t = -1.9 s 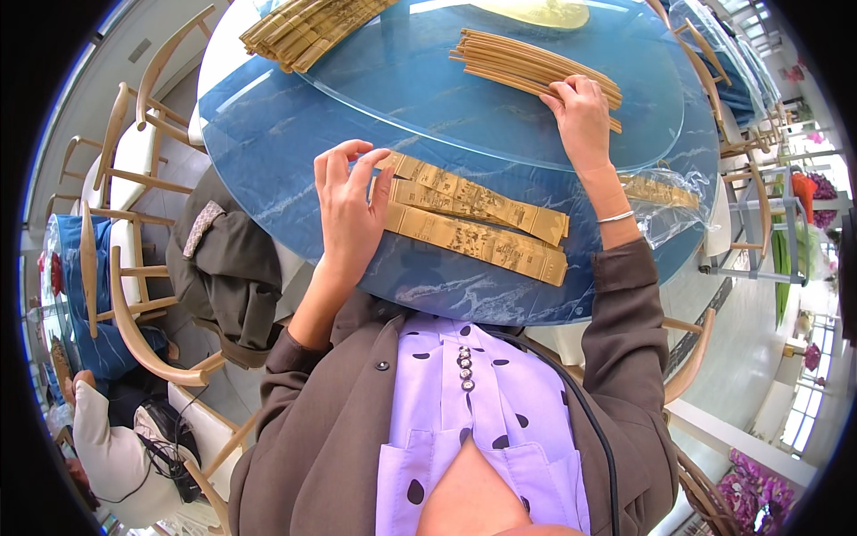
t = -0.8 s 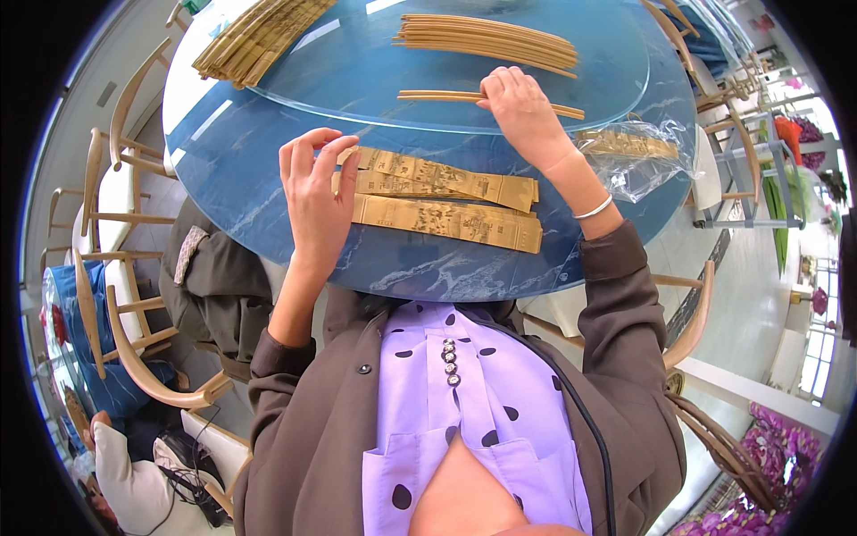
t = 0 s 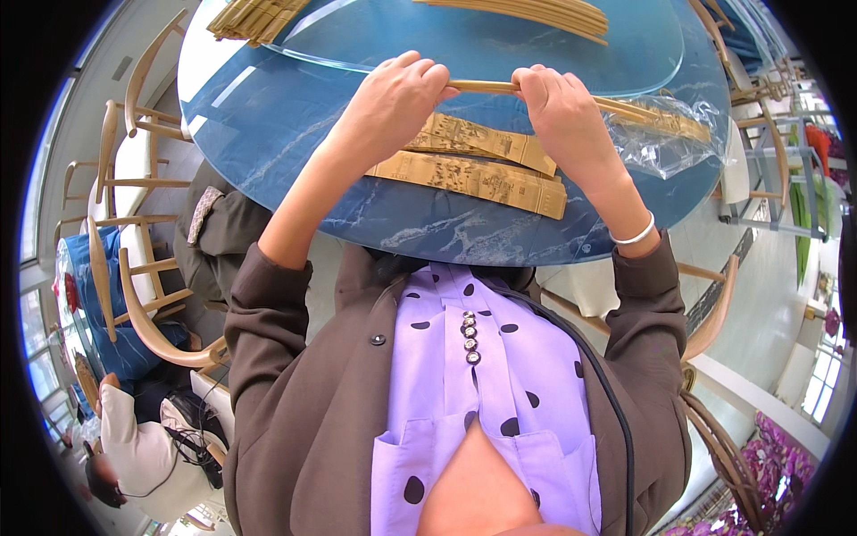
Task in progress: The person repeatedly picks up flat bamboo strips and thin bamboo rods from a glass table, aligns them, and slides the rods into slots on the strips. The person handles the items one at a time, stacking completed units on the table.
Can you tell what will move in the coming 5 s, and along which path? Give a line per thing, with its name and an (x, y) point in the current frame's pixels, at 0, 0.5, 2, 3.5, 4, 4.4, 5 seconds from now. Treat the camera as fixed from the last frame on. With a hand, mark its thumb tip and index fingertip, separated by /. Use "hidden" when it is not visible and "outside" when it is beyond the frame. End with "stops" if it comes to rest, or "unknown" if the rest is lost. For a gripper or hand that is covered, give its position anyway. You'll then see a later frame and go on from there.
pair of wooden chopsticks: (549, 92) (607, 160) (583, 161) (574, 170) (606, 165) (603, 183) (590, 195)
gold printed chopstick sleeve: (462, 135) (440, 128) (441, 140) (435, 149) (418, 140) (410, 138) (410, 141)
left hand: (452, 93)/(429, 91) (518, 164)/(522, 135) (527, 197)/(535, 156) (524, 202)/(517, 168) (512, 179)/(498, 146) (510, 170)/(491, 140) (512, 182)/(493, 149)
right hand: (520, 96)/(522, 85) (597, 157)/(598, 169) (544, 182)/(540, 169) (535, 186)/(534, 179) (569, 163)/(585, 166) (583, 180)/(592, 178) (561, 184)/(567, 185)

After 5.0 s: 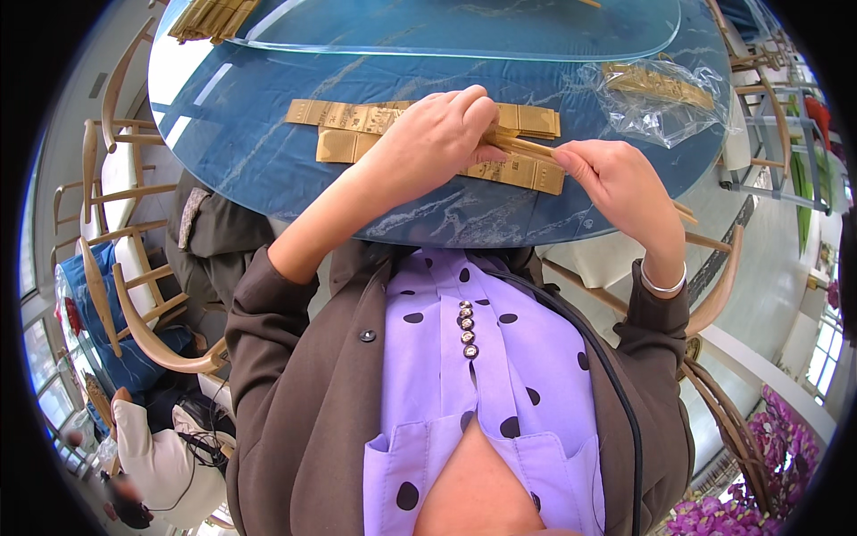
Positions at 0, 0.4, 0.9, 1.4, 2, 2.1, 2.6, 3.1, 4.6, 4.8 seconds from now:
pair of wooden chopsticks: (589, 166) (574, 163) (519, 130) (504, 142) hidden hidden hidden hidden (499, 133) (488, 134)
gold printed chopstick sleeve: (391, 119) (399, 121) (438, 76) (429, 74) (428, 60) (427, 63) (415, 58) (402, 82) (404, 11) (391, 20)
left hand: (503, 156)/(479, 122) (510, 157)/(493, 116) (457, 115)/(478, 143) (466, 117)/(466, 149) (488, 123)/(495, 136) (464, 105)/(491, 119) (464, 114)/(454, 138) (473, 107)/(472, 130) (453, 67)/(468, 98) (414, 50)/(453, 72)
right hand: (557, 156)/(563, 156) (525, 146)/(509, 134) (522, 138)/(504, 121) (502, 144)/(493, 142) (508, 135)/(510, 88) (505, 139)/(505, 90) (499, 134)/(497, 87) (485, 133)/(499, 73) (541, 203)/(522, 234) (533, 204)/(517, 234)

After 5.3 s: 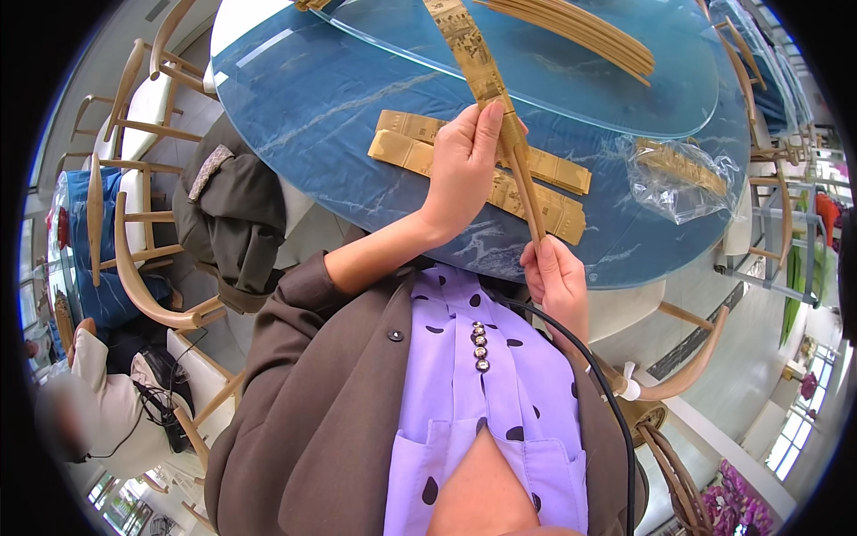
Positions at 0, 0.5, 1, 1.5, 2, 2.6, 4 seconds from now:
pair of wooden chopsticks: (522, 177) (523, 179) (509, 167) (508, 170) (505, 171) (504, 183) (496, 225)
gold printed chopstick sleeve: (473, 54) (477, 58) (450, 54) (448, 56) (459, 67) (475, 80) (489, 88)
left hand: (497, 101)/(516, 126) (499, 96)/(515, 119) (464, 63)/(485, 88) (462, 69)/(481, 94) (476, 80)/(488, 110) (492, 100)/(500, 127) (504, 114)/(508, 145)
right hand: (544, 240)/(524, 264) (540, 235)/(521, 260) (529, 257)/(536, 218) (526, 260)/(534, 237) (518, 253)/(528, 238) (502, 242)/(513, 227) (496, 231)/(509, 220)

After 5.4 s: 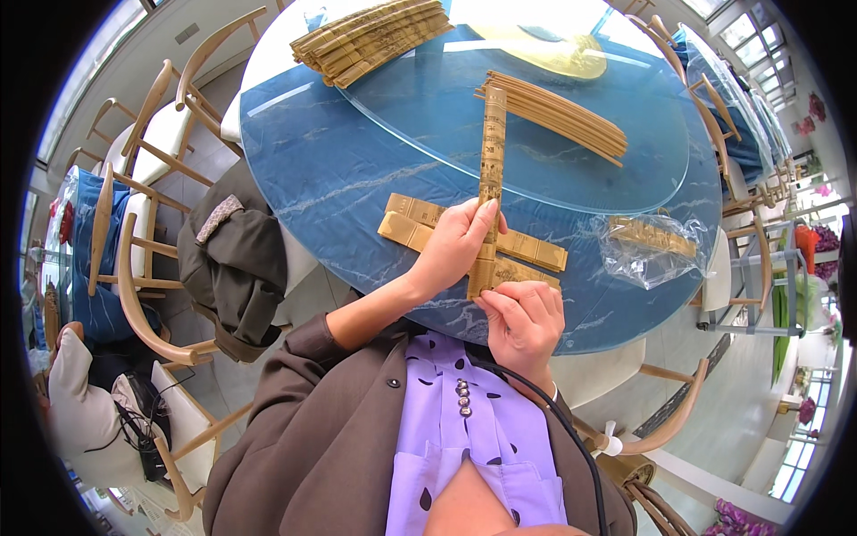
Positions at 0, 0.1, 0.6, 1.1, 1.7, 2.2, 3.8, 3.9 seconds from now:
gold printed chopstick sleeve: (491, 174) (490, 174) (469, 159) (477, 169) (466, 182) (492, 152) hidden hidden
left hand: (493, 204)/(497, 232) (492, 205)/(496, 233) (477, 181)/(495, 209) (470, 156)/(494, 189) (466, 154)/(477, 186) (493, 217)/(480, 219) (450, 227)/(447, 220) (451, 230)/(448, 223)
right hand: (481, 301)/(489, 294) (481, 302)/(488, 294) (485, 287)/(502, 263) (476, 297)/(486, 267) (469, 307)/(476, 285) (477, 275)/(486, 248) (543, 133)/(552, 127) (543, 136)/(552, 130)

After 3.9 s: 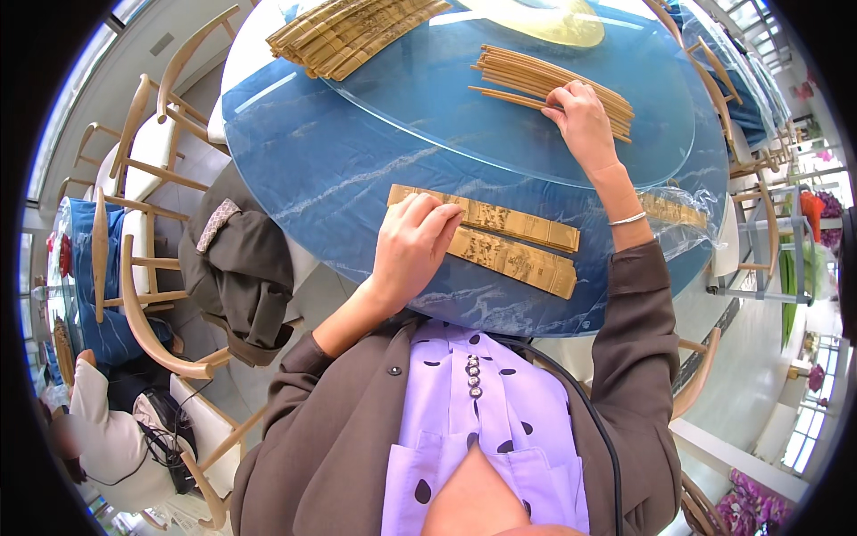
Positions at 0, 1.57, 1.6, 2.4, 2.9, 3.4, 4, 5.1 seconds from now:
pair of wooden chopsticks: (552, 109) (675, 237) (676, 238) (625, 251) (606, 256) (604, 253) stops
left hand: (458, 218)/(454, 212) (544, 241)/(548, 213) (544, 242)/(548, 214) (553, 244)/(551, 221) (544, 255)/(557, 230) (545, 253)/(554, 226) (548, 254)/(556, 227) (547, 247)/(552, 221)
right hand: (545, 110)/(554, 104) (707, 255)/(653, 231) (710, 256)/(655, 231) (599, 240)/(601, 245) (575, 248)/(567, 244) (571, 243)/(565, 241) (566, 243)/(567, 248) (577, 236)/(568, 231)

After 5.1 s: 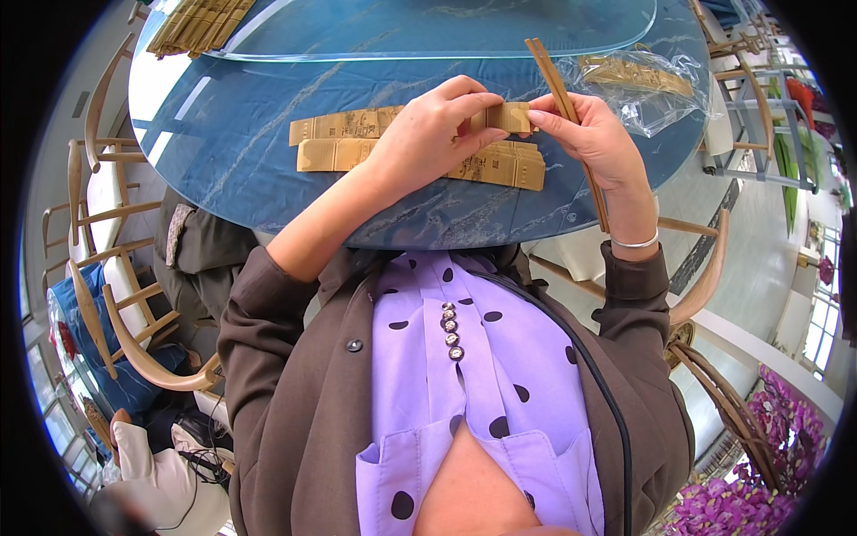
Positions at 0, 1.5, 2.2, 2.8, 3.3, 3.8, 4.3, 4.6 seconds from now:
pair of wooden chopsticks: (573, 123) (573, 129) (566, 129) (565, 127) (591, 126) (605, 151) (590, 158) (598, 160)
gold printed chopstick sleeve: (399, 122) (400, 118) (402, 112) (401, 117) (401, 113) (400, 117) (403, 115) (429, 85)
left hand: (499, 135)/(498, 103) (501, 141)/(510, 105) (500, 147)/(524, 98) (503, 150)/(513, 112) (499, 140)/(507, 103) (498, 136)/(502, 101) (498, 144)/(506, 105) (494, 154)/(484, 132)
right hand: (532, 113)/(522, 111) (528, 124)/(519, 124) (520, 135)/(518, 126) (515, 131)/(518, 125) (555, 108)/(558, 132) (559, 133)/(577, 141) (529, 134)/(533, 131) (544, 134)/(540, 121)

